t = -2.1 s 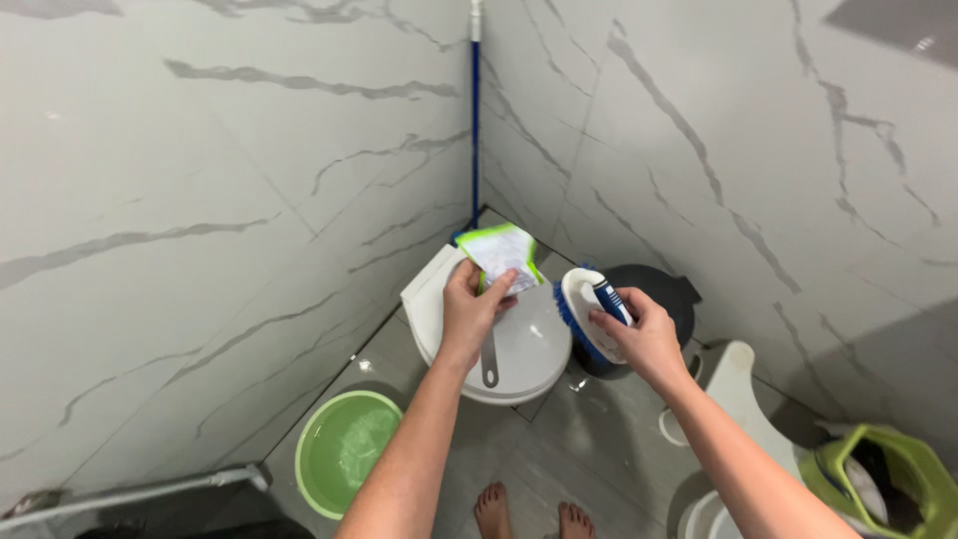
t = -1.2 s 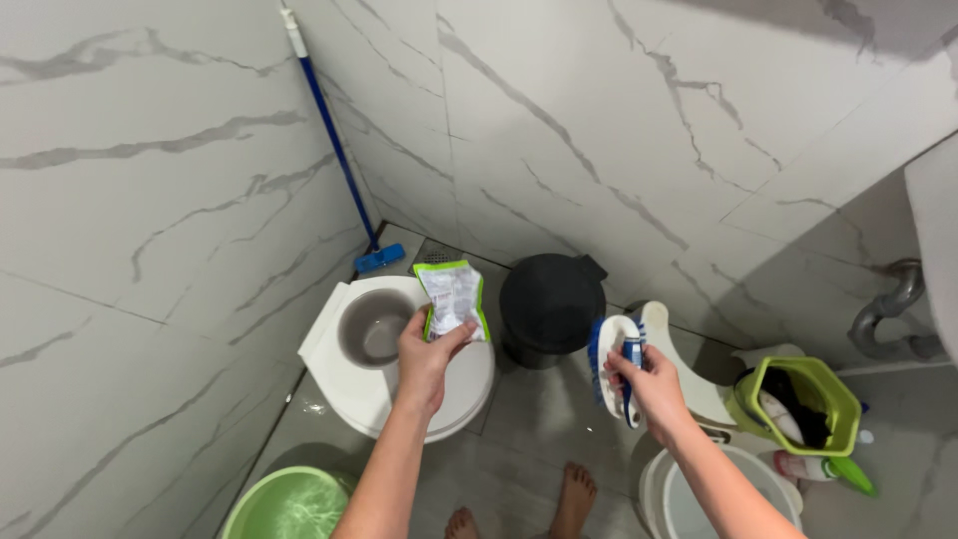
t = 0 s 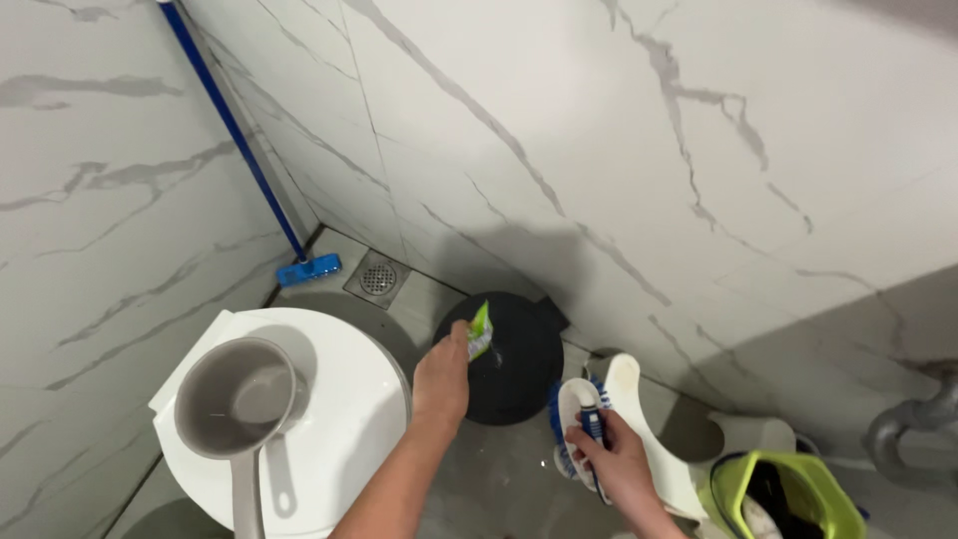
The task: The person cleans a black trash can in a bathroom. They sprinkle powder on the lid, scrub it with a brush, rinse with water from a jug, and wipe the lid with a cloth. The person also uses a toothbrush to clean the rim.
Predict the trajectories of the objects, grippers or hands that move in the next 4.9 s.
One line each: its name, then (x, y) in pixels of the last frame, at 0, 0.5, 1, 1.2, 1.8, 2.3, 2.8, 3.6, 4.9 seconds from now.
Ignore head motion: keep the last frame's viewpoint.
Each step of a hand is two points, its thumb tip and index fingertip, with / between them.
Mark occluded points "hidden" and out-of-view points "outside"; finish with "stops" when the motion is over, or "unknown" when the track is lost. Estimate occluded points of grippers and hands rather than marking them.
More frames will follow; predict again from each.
green and white powder packet: (479, 331) (497, 313) (492, 314) (490, 311) (477, 308) (460, 324) (461, 322) (459, 322) (291, 360)
blue and white scrub brush: (581, 424) (569, 411) (563, 401) (552, 395) (531, 365) (522, 382) (497, 410) (494, 379) (496, 350)
left hand: (453, 359)/(455, 337) (475, 338)/(479, 322) (468, 337)/(475, 324) (470, 330)/(474, 318) (461, 324)/(463, 308) (449, 334)/(447, 314) (441, 332)/(448, 315) (442, 317)/(449, 306) (286, 367)/(302, 353)
right hand: (569, 427)/(575, 417) (557, 416)/(563, 407) (552, 405)/(560, 393) (543, 398)/(552, 386) (521, 369)/(532, 354) (515, 386)/(532, 371) (489, 414)/(512, 402) (487, 384)/(510, 376) (491, 372)/(510, 358)

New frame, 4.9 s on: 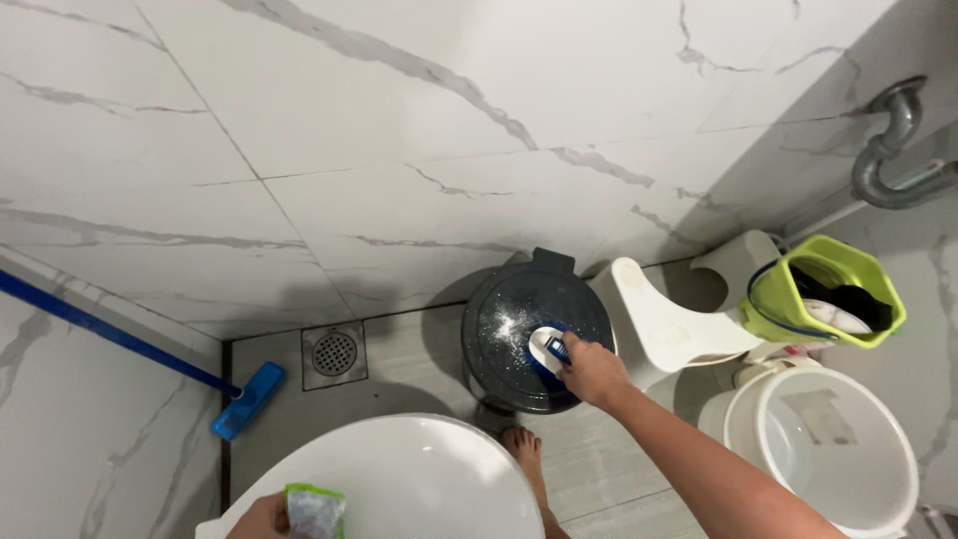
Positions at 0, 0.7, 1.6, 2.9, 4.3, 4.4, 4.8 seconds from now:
green and white powder packet: (314, 512) (315, 493) stops
blue and white scrub brush: (549, 352) (511, 358) (523, 319) (468, 286) (513, 324) (516, 320) (507, 329)
black pedal trash can: (534, 338) (534, 338) (532, 329) (530, 333) (480, 333) (480, 333) (489, 331)
left hand: (318, 526)/(321, 495) (383, 438)/(370, 388) (482, 378)/(466, 376) (494, 405)/(481, 372) (427, 363)/(422, 365) (438, 368)/(430, 362) (515, 428)/(486, 388)
right hand: (561, 376)/(568, 350) (515, 388)/(529, 355) (523, 342)/(540, 316) (469, 311)/(488, 302) (505, 337)/(526, 324) (508, 346)/(529, 332) (508, 349)/(528, 332)

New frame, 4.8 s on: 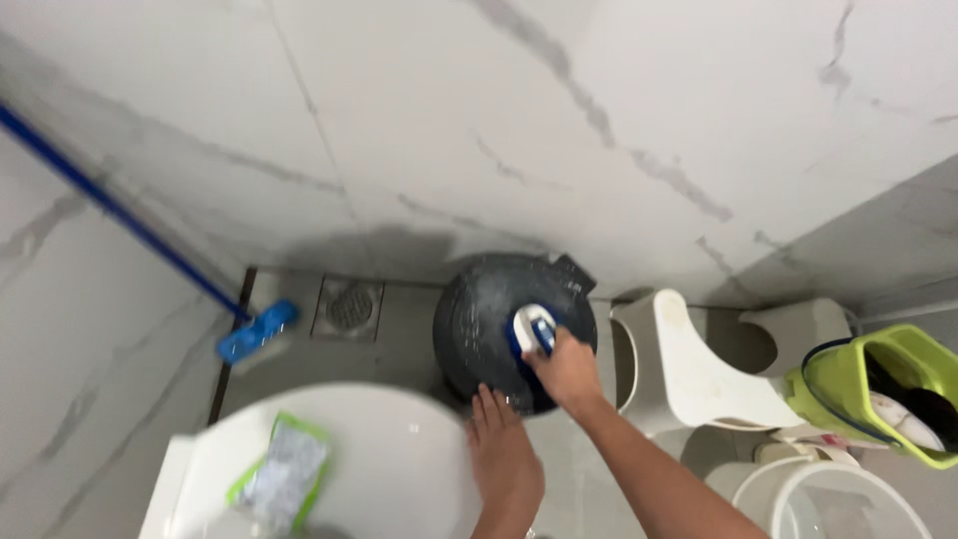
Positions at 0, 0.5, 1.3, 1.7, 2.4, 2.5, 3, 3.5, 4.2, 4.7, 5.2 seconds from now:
blue and white scrub brush: (533, 334) (542, 380) (454, 321) (492, 304) (527, 361) (529, 365) (525, 374) (525, 375) (534, 377) (549, 352) (524, 309)
black pedal trash can: (512, 331) (503, 338) (516, 344) (532, 358) (524, 367) (519, 363) (524, 368) (526, 370) (522, 364) (527, 373) (526, 376)
left hand: (513, 444)/(493, 391) (521, 440)/(500, 404) (552, 414)/(518, 389) (519, 404)/(510, 385) (497, 395)/(501, 395) (494, 392)/(497, 393) (494, 404)/(496, 402) (500, 401)/(496, 402) (491, 407)/(496, 390) (502, 407)/(498, 403) (501, 405)/(497, 407)
right hand: (528, 356)/(554, 343) (540, 398)/(559, 379) (466, 342)/(485, 314) (484, 329)/(502, 278) (533, 384)/(538, 330) (537, 390)/(539, 333) (536, 399)/(539, 347) (535, 400)/(540, 344) (543, 402)/(547, 346) (554, 381)/(564, 324) (524, 341)/(536, 288)

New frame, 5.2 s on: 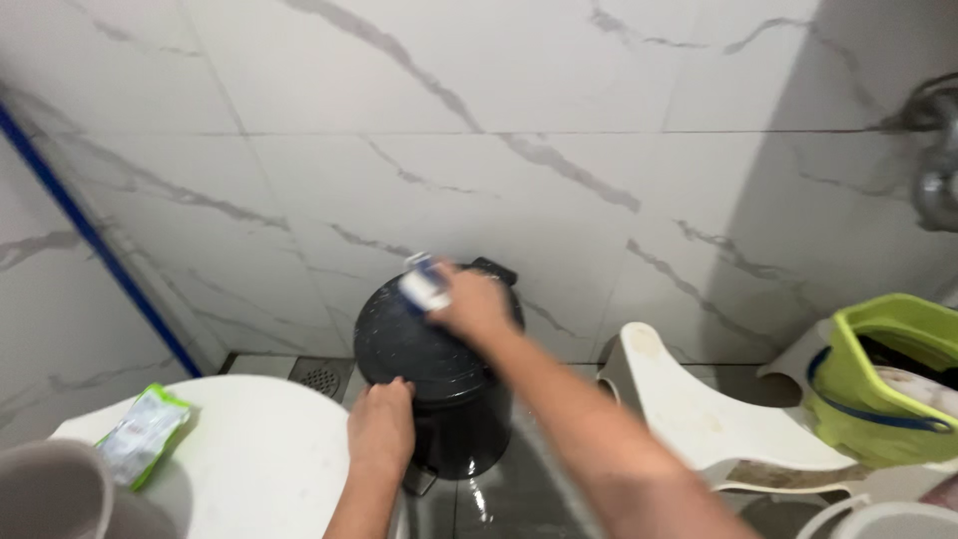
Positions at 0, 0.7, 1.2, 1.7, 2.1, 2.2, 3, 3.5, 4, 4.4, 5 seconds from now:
blue and white scrub brush: (425, 284) (395, 284) (453, 258) (498, 270) (368, 324) (399, 297) (406, 349) (423, 341) (337, 325) (424, 275) (434, 287)
black pedal trash can: (442, 367) (429, 361) (429, 360) (437, 359) (436, 364) (434, 352) (440, 360) (434, 363) (414, 355) stops
left hand: (402, 387)/(404, 398) (388, 393)/(396, 392) (400, 398)/(410, 400) (396, 402)/(407, 405) (390, 390)/(394, 396) (388, 390)/(395, 393) (391, 390)/(397, 396) (393, 380)/(392, 390) (445, 480)/(433, 425) (511, 468)/(501, 412) (566, 389)/(558, 347)
right hand: (429, 319)/(437, 265) (405, 319)/(408, 250) (453, 285)/(461, 228) (501, 298)/(512, 240) (396, 351)/(399, 278) (410, 343)/(414, 271) (417, 388)/(426, 316) (432, 378)/(440, 299) (364, 356)/(329, 295) (439, 300)/(444, 254) (450, 315)/(462, 272)

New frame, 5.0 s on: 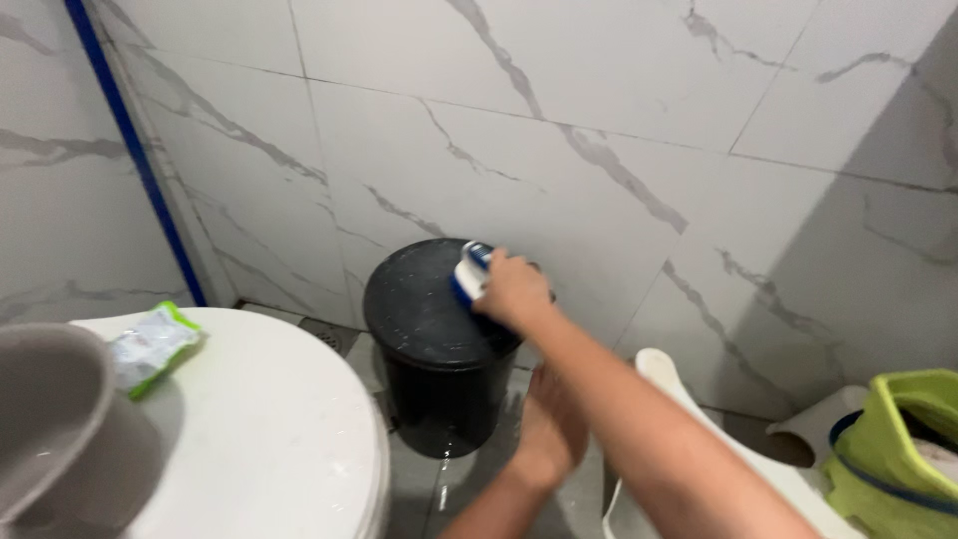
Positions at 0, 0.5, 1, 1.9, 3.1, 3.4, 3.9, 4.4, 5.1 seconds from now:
blue and white scrub brush: (473, 275) (467, 294) (465, 284) (360, 282) (413, 241) (445, 261) (458, 253) (472, 282) (464, 285)
black pedal trash can: (446, 341) (452, 342) (435, 360) (438, 340) (432, 338) (432, 342) (434, 335) (424, 328) (409, 329)
left hand: (587, 404)/(586, 360) (566, 310)/(554, 283) (555, 379)/(567, 342) (522, 383)/(513, 363) (507, 395)/(512, 374) (511, 382)/(516, 370) (502, 382)/(510, 358) (498, 369)/(504, 351) outside
right hand: (483, 306)/(503, 266) (485, 322)/(497, 293) (476, 307)/(493, 271) (381, 307)/(384, 263) (412, 268)/(427, 240) (437, 279)/(460, 256) (455, 277)/(470, 250) (473, 300)/(493, 272) (147, 412)/(145, 538)

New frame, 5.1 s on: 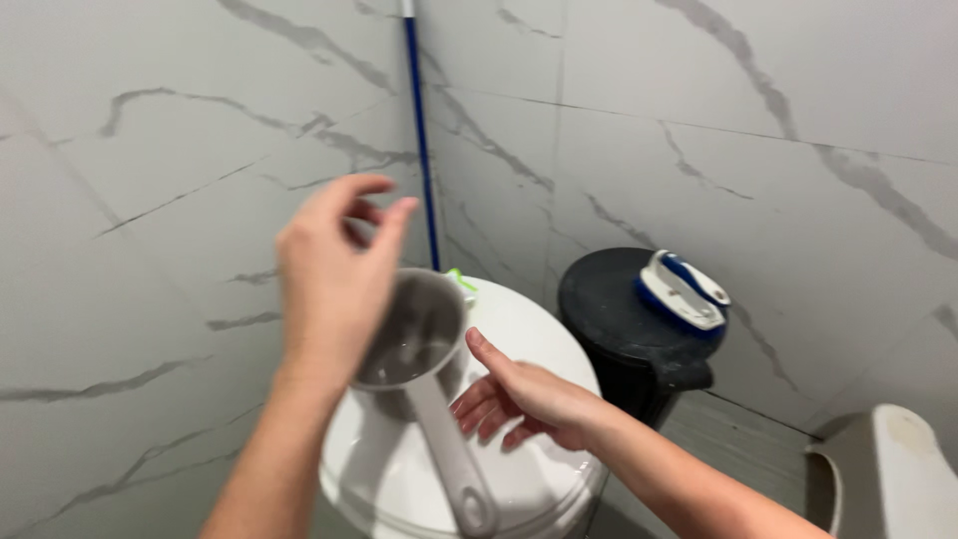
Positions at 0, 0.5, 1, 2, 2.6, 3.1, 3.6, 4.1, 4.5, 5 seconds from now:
blue and white scrub brush: (683, 292) (683, 292) (683, 292) (683, 292) (683, 292) (683, 292) (683, 292) (672, 269) (680, 274) (682, 271)
gray water dipper with handle: (412, 332) (275, 365) outside outside outside (148, 484) (584, 317) (765, 306) (794, 268) (790, 266)
left hand: (403, 206)/(382, 188) (122, 271)/(100, 258) (29, 488)/(6, 484) outside outside (80, 434)/(73, 433) (516, 297)/(516, 277) (670, 286)/(667, 309) (683, 266)/(677, 279) (688, 295)/(673, 297)
right hand: (479, 332)/(459, 419) (270, 490)/(295, 497) outside outside outside outside (615, 413)/(629, 456) (774, 376)/(785, 418) (798, 335)/(796, 366) (790, 331)/(793, 362)

